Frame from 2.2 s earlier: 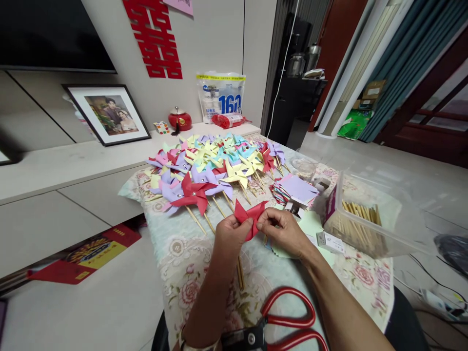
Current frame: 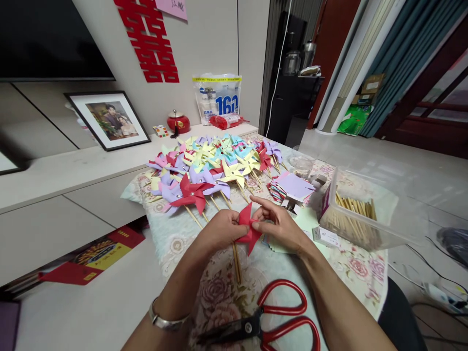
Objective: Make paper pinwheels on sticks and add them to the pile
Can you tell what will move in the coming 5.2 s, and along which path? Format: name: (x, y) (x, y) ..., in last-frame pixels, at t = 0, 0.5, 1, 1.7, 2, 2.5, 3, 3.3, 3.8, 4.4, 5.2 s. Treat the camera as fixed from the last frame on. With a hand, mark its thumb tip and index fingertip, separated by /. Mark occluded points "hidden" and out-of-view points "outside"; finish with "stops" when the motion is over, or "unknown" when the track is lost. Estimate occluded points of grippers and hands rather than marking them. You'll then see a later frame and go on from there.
red paper pinwheel: (249, 228) (253, 230) (254, 226) (257, 213) (250, 216) (236, 214) (238, 216) (240, 216) (245, 217) stops
left hand: (250, 231)/(242, 234) (251, 232)/(243, 233) (256, 225)/(249, 227) (262, 212)/(258, 208) (253, 213)/(250, 210) (240, 211)/(239, 212) (243, 214)/(241, 214) (246, 216)/(245, 215) (251, 219)/(249, 214) (251, 222)/(248, 223) (250, 218)/(249, 217)
right hand: (253, 225)/(249, 197) (256, 229)/(247, 200) (256, 227)/(250, 197) (259, 213)/(261, 189) (255, 215)/(256, 194) (254, 220)/(249, 216) (252, 225)/(247, 227) (250, 227)/(248, 229) (252, 226)/(255, 231) (256, 227)/(256, 231) (253, 224)/(254, 228)

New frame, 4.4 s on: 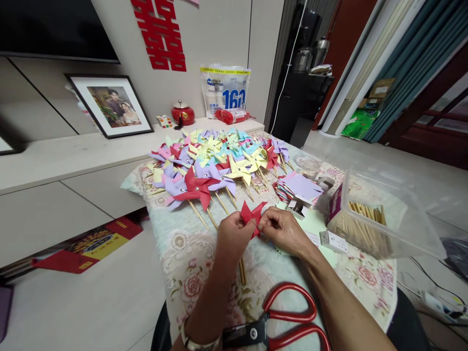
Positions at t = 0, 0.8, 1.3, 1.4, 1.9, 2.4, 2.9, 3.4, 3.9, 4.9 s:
red paper pinwheel: (252, 216) (251, 215) (253, 215) (252, 215) (246, 214) (249, 214) (250, 215) (264, 223) (294, 242) (283, 235)
left hand: (258, 222)/(254, 222) (258, 217)/(256, 217) (261, 218)/(257, 217) (260, 217)/(256, 215) (251, 213)/(248, 213) (254, 214)/(250, 215) (255, 215)/(251, 215) (268, 222)/(266, 224) (302, 242)/(299, 240) (287, 235)/(286, 233)
right hand: (263, 227)/(263, 231) (261, 224)/(261, 228) (261, 225)/(262, 229) (259, 223)/(260, 227) (302, 206)/(297, 210) (296, 206)/(296, 210) (297, 210)/(296, 212) (297, 205)/(299, 208) (300, 210)/(296, 213) (298, 211)/(294, 213)

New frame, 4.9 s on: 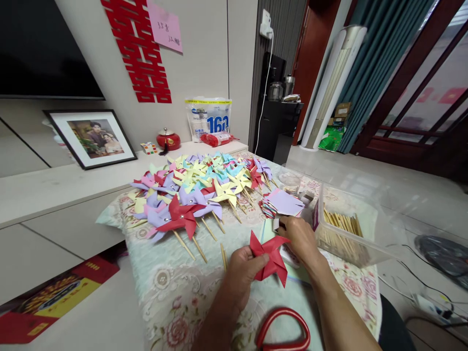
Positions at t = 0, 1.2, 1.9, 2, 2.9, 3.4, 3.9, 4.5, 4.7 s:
red paper pinwheel: (269, 256) (267, 255) (265, 255) (264, 254) (238, 237) stops
small metal pin: hidden hidden hidden hidden (263, 227) (250, 239) (246, 237) (252, 239) (252, 239)
left hand: (272, 256)/(273, 254) (272, 254)/(270, 253) (270, 253)/(269, 251) (269, 252)/(269, 252) (244, 235)/(239, 240) (243, 236)/(240, 237) stops
right hand: (283, 228)/(280, 231) (284, 231)/(281, 234) (285, 226)/(284, 231) (285, 224)/(285, 230) (261, 224)/(266, 235) (253, 241)/(254, 238) (252, 240)/(247, 235) (254, 240)/(256, 239) (255, 242)/(258, 242)

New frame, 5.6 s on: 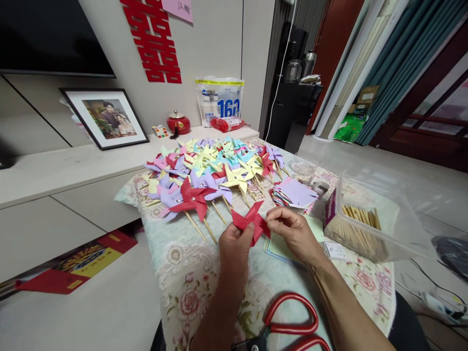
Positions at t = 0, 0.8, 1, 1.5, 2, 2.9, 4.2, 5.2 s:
right hand: (266, 221)/(267, 223) (259, 224)/(259, 227) (260, 225)/(261, 229) (261, 223)/(262, 229) (265, 219)/(267, 224) (261, 223)/(262, 229) (258, 223)/(266, 199) (257, 223)/(262, 203)

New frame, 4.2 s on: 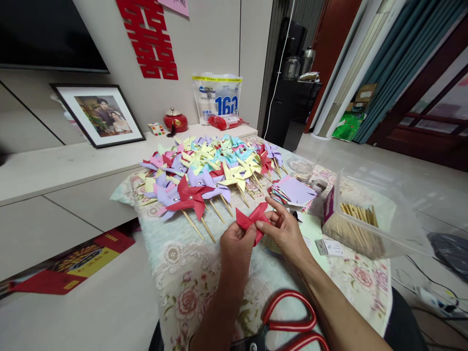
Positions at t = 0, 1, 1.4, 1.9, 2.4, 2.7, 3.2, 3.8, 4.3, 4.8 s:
red paper pinwheel: (253, 220) (253, 222) (255, 222) (255, 223) (254, 223) (255, 223) (260, 222) (270, 220) (273, 219) (268, 249)
wooden stick: hidden hidden hidden hidden hidden hidden (239, 283) (236, 266) (234, 241) (239, 244)
left hand: (260, 224)/(258, 219) (258, 225)/(254, 219) (261, 225)/(257, 218) (264, 223)/(258, 217) (261, 224)/(258, 217) (262, 224)/(259, 216) (248, 219)/(248, 221) (230, 253)/(232, 248) (228, 259)/(230, 252) (237, 234)/(236, 240)
right hand: (256, 221)/(264, 198) (255, 222)/(260, 201) (255, 221)/(258, 209) (257, 220)/(260, 211) (258, 221)/(259, 217) (258, 222)/(263, 226) (263, 221)/(269, 225) (274, 217)/(273, 216) (278, 218)/(275, 214) (273, 241)/(259, 233)

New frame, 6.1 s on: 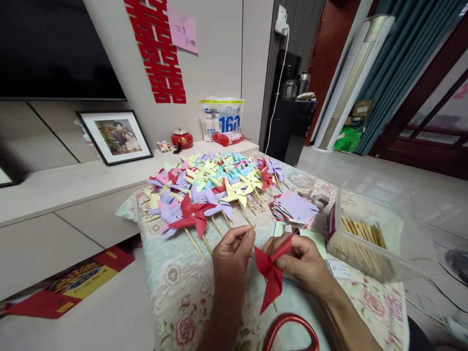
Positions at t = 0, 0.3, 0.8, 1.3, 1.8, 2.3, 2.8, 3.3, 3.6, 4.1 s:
red paper pinwheel: (271, 267) (280, 254) (286, 254) (284, 252) (282, 254) (281, 254) (280, 253) (282, 255) (286, 257) (283, 250)
wooden stick: (251, 231) (263, 235) (271, 240) (270, 240) (270, 242) (269, 242) (270, 242) (271, 245) (273, 246) (266, 245)
left hand: (254, 231)/(251, 229) (264, 238)/(265, 235) (270, 244)/(274, 241) (270, 246)/(274, 240) (270, 248)/(274, 241) (270, 246)/(276, 242) (269, 247)/(275, 241) (268, 251)/(277, 245) (269, 252)/(278, 250) (268, 247)/(272, 244)
right hand: (277, 261)/(273, 260) (279, 251)/(273, 250) (280, 244)/(275, 245) (280, 244)/(275, 245) (280, 246)/(276, 246) (280, 246)/(276, 246) (280, 245)/(275, 246) (283, 245)/(275, 242) (286, 244)/(277, 243) (281, 245)/(281, 240)

